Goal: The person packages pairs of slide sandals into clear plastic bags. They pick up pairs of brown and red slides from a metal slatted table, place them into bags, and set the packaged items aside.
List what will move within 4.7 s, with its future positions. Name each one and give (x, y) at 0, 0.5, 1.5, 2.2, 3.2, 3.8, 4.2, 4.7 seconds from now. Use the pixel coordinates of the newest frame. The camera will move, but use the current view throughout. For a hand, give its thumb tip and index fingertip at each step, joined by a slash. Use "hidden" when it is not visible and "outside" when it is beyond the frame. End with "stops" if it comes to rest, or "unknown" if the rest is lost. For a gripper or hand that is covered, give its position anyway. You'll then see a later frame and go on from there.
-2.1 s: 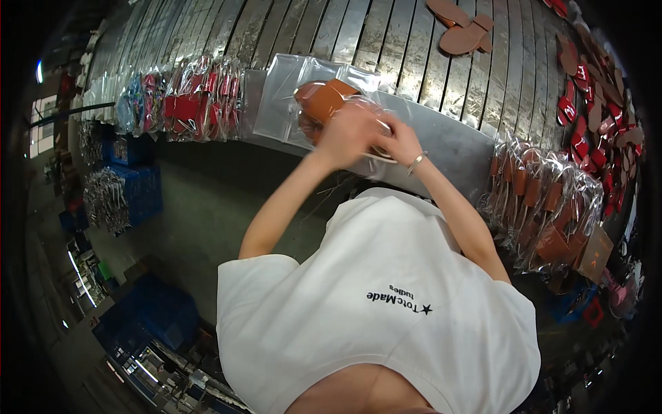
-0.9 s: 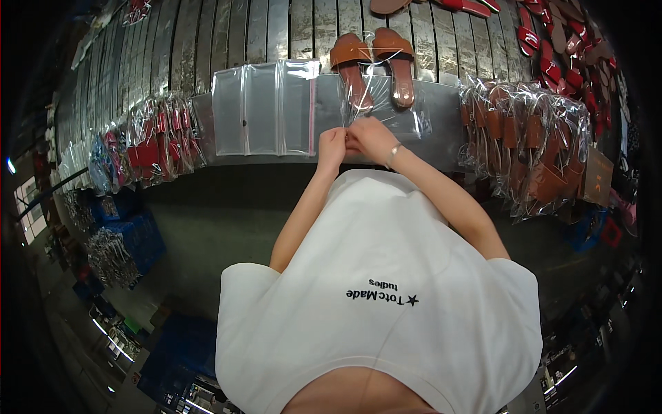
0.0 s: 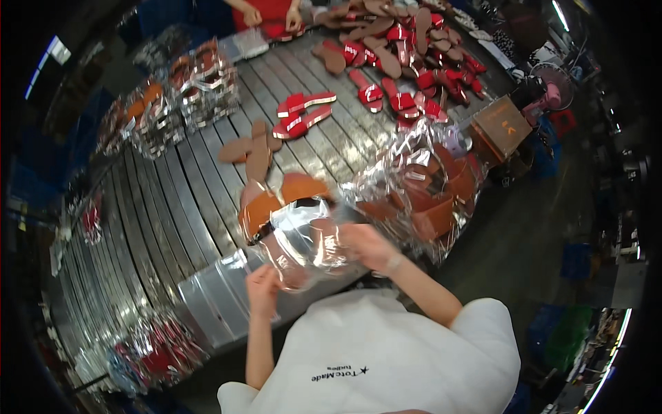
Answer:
pair of brown slide sandals: (293, 226) (443, 193) (438, 181) stops
clear plastic bag: (300, 240) (446, 204) (444, 194) stops
brown slide sandal: (242, 150) (242, 150) (243, 284) (279, 286) (228, 229) (264, 234) (266, 242) (264, 237)
brown slide sandal: (260, 153) (260, 153) (264, 204) (284, 254) (260, 180) (290, 207) (293, 222) (293, 222)
clear plastic bag: (222, 295) (222, 295) (222, 295) (244, 301) (243, 218) (287, 235) (291, 250) (284, 242)
left hand: (278, 269)/(284, 275) (337, 195)/(333, 182) (191, 309)/(207, 257) (233, 293)/(231, 292) (301, 279)/(289, 260) (292, 267)/(295, 264) (281, 288)/(289, 286) (271, 277)/(271, 276)
right hand: (348, 234)/(341, 227) (472, 186)/(473, 195) (271, 248)/(277, 238) (285, 277)/(294, 257) (254, 226)/(267, 220) (306, 245)/(304, 236) (313, 295)/(316, 289) (328, 248)/(328, 248)

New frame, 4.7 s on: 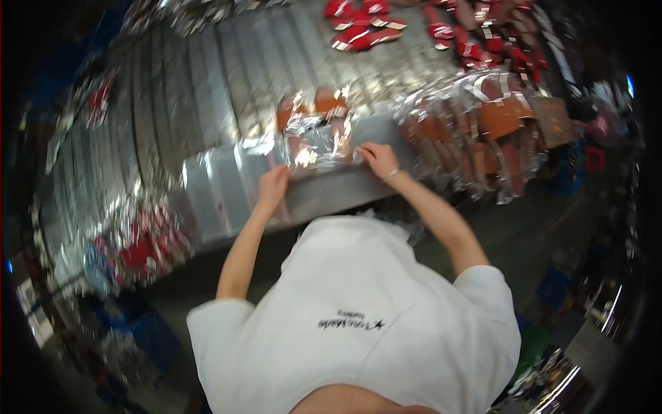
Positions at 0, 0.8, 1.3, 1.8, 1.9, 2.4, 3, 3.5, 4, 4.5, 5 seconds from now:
stack of bagged brown sandals: (471, 135) (489, 119) (453, 131) (459, 151) (460, 149) (452, 160) (450, 144) outside outside outside outside
red slide sandal: hidden (334, 8) (334, 8) (334, 8) (334, 8) (334, 8) (334, 8) (334, 8) (334, 8) (335, 10) (345, 28)
left hand: (290, 172)/(292, 171) (475, 134)/(421, 80) (456, 127)/(420, 116) (394, 137)/(400, 141) (396, 138)/(404, 140) (389, 131)/(403, 132) (370, 101)/(387, 105) outside outside outside (317, 57)/(322, 52)
right hand: (361, 157)/(360, 157) (567, 115)/(563, 105) (499, 112)/(503, 103) (494, 105)/(481, 107) (495, 107)/(482, 109) (491, 121)/(480, 122) (494, 136)/(484, 135) outside outside (348, 24)/(343, 8) (378, 4)/(379, 14)

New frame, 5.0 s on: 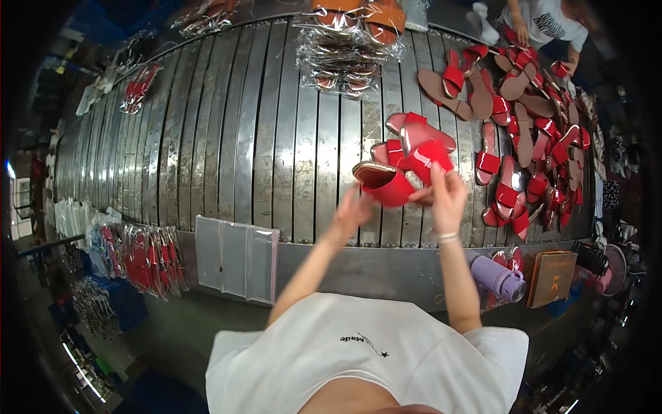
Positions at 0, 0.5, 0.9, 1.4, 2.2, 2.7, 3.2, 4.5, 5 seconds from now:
stack of bagged brown sandals: (346, 43) (346, 43) (354, 29) (344, 43) (348, 36) (348, 77) hidden hidden hidden
red slide sandal: (385, 184) (326, 240) (327, 238) (327, 238) (327, 238) (332, 235) (288, 244) (291, 235) (318, 229)
red slide sandal: (426, 164) (362, 231) (362, 231) (362, 231) (362, 231) (364, 230) (311, 235) (351, 228) (358, 228)
clear plastic bag: (238, 259) (238, 259) (238, 259) (238, 259) (238, 259) (238, 259) (238, 259) (321, 244) (340, 242)
left hand: (344, 200)/(356, 180) (319, 235)/(308, 230) (351, 91)/(305, 64) (325, 38)/(303, 48) (313, 255)/(299, 245) (338, 236)/(313, 212) (280, 256)/(264, 240) (322, 302)/(316, 275) (326, 268)/(332, 267)
right hand: (434, 165)/(429, 177) (427, 74)/(443, 68) (435, 16)/(417, 19) outside (413, 4)/(398, 10) (369, 223)/(388, 203) (312, 269)/(321, 246) (324, 263)/(338, 253) (349, 264)/(361, 250)

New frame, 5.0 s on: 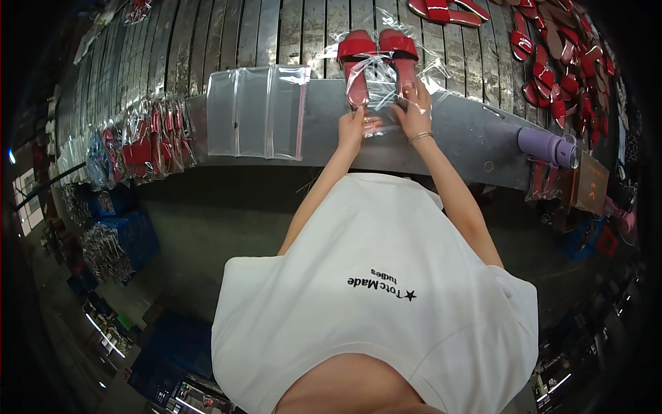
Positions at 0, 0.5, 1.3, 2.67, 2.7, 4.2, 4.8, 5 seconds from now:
red slide sandal: (356, 64) (353, 71) (428, 96) hidden hidden (471, 127) stops
red slide sandal: (401, 62) (400, 69) (475, 109) hidden hidden (499, 135) stops
clear plastic bag: (381, 81) (379, 88) (446, 118) hidden hidden (484, 135) stops
red slide sandal: (443, 12) (443, 12) (443, 12) (442, 84) (443, 94) (408, 20) (364, 65) (364, 71)
red slide sandal: (454, 0) (454, 0) (454, 0) (496, 98) (494, 102) (462, 31) (406, 67) (407, 76)
clear plastic bag: hidden hidden hidden (370, 96) (370, 96) (445, 33) (390, 82) (392, 89)
left hand: (364, 114)/(371, 115) (335, 135)/(342, 136) (386, 97)/(394, 95) (456, 87)/(439, 66) (457, 95)/(441, 79) (400, 147)/(409, 131) (377, 113)/(379, 105) (375, 93)/(374, 85)
right hand: (391, 107)/(405, 91) (453, 206)/(450, 196) (481, 137)/(473, 133) (479, 126)/(482, 121) (474, 130)/(480, 123) (428, 78)/(444, 70) (393, 91)/(403, 81) (355, 114)/(360, 109)

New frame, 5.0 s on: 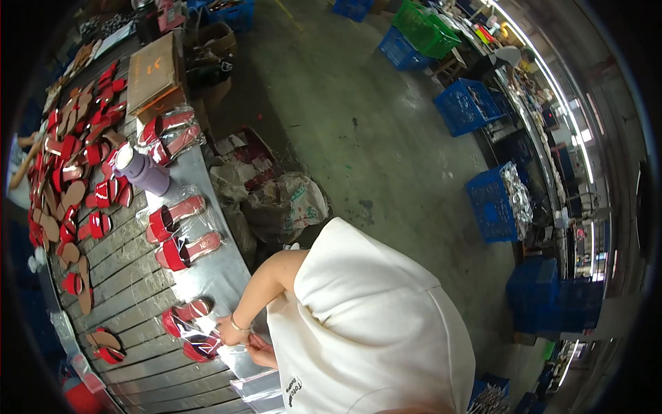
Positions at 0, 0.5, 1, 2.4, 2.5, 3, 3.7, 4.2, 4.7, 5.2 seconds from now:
clear plastic bag: (205, 331) (209, 325) (179, 230) stops
red slide sandal: (109, 354) (109, 354) hidden (112, 353) (115, 348) (149, 370) (232, 391) (282, 391) outside (211, 380)
red slide sandal: (104, 339) (104, 339) (104, 339) (104, 339) (103, 337) (161, 314) (212, 386) (264, 402) outside (189, 354)
clear plastic bag: hidden hidden (280, 396) (280, 396) (280, 396) (280, 396) (280, 396) (274, 402) (228, 397) (211, 335)
left hand: (216, 343)/(212, 337) (255, 342)/(255, 337) (262, 348)/(261, 339) (119, 349)/(109, 350) (123, 342)/(117, 342) (166, 363)/(161, 356) (236, 378)/(234, 378) (274, 403)/(272, 404) (236, 367)/(223, 374) (231, 330)/(225, 331)
right hand: (240, 341)/(235, 337) (260, 297)/(261, 295) (264, 265)/(259, 267) (188, 245)/(186, 250) (184, 245)/(184, 250) (193, 317)/(190, 312) (227, 351)/(223, 344) (261, 362)/(248, 349) (231, 373)/(223, 365) (211, 322)/(204, 307)

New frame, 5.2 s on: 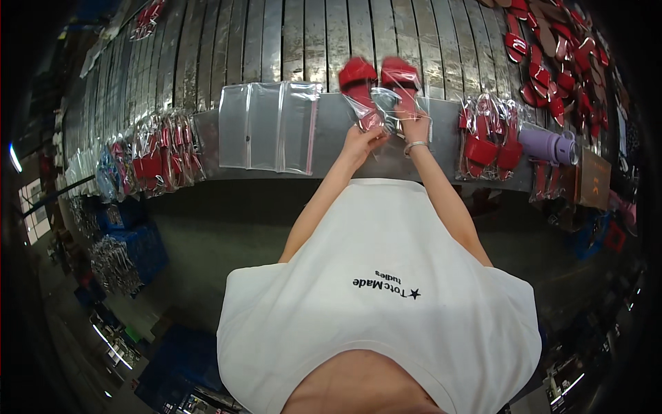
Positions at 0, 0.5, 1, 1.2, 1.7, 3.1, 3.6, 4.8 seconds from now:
red slide sandal: (361, 91) (361, 85) (361, 85) (364, 84) (477, 108) (477, 131) stops
red slide sandal: (402, 87) (403, 81) (403, 81) (408, 85) (517, 115) (509, 134) stops
clear plastic bag: (383, 106) (388, 102) (383, 112) (382, 107) (480, 131) (492, 139) stops
red slide sandal: hidden hidden hidden hidden outside outside (387, 51) (316, 120)
red slide sandal: hidden hidden hidden hidden outside outside (406, 95) (344, 146)
left hand: (379, 131)/(378, 122) (362, 139)/(369, 143) (345, 148)/(350, 139) (352, 137)/(357, 132) (444, 161)/(445, 147) outside (355, 29)/(365, 26) (286, 122)/(284, 119)
right hand: (392, 110)/(405, 109) (375, 145)/(378, 140) (453, 187)/(448, 178) (429, 130)/(425, 129) (498, 151)/(495, 148) (429, 134)/(430, 132) (399, 135)/(397, 114) (357, 138)/(364, 124)

